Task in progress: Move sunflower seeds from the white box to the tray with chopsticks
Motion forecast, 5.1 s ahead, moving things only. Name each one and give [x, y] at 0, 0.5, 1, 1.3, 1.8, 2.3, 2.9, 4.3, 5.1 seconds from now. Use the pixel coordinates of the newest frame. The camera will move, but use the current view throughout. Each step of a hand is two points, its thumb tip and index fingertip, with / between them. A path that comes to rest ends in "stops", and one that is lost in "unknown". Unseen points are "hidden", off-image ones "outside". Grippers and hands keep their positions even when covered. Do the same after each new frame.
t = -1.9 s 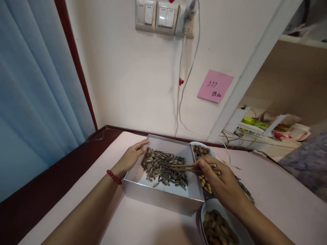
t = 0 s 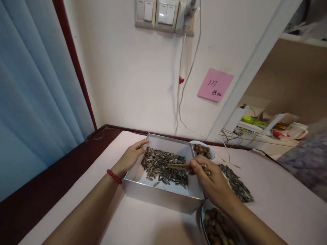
pair of wooden chopsticks: [187, 167] [239, 169] [277, 180] [199, 164] [213, 168] [296, 187] [200, 164] hidden [193, 160]
right hand: [193, 163]/[190, 170] [266, 173]/[250, 171] [312, 187]/[289, 181] [206, 162]/[202, 165] [223, 165]/[215, 169] outside/[309, 187] [207, 163]/[204, 169] unknown

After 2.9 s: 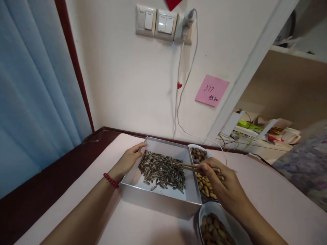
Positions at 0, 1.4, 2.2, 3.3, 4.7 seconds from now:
pair of wooden chopsticks: [197, 168] hidden [191, 164] [276, 175] [194, 162]

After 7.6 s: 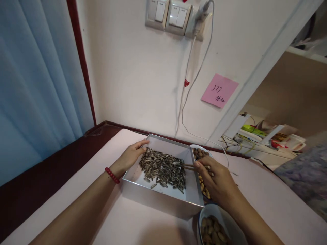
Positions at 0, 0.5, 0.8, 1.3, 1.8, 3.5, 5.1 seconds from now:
pair of wooden chopsticks: [195, 167] [214, 173] [211, 173] [207, 173] [204, 173] [240, 182] [250, 189]
right hand: [197, 164]/[197, 170] [219, 172]/[213, 176] unknown

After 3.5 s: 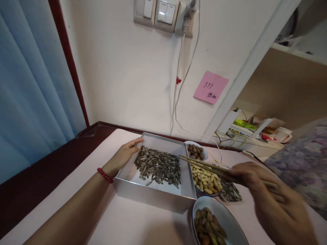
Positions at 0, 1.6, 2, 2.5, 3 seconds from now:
pair of wooden chopsticks: [226, 174] [236, 180] [192, 170] [189, 167] [221, 171]
right hand: [233, 174]/[224, 172] [247, 184]/[235, 180] [196, 168]/[193, 174] [192, 164]/[191, 171] [240, 175]/[227, 173]

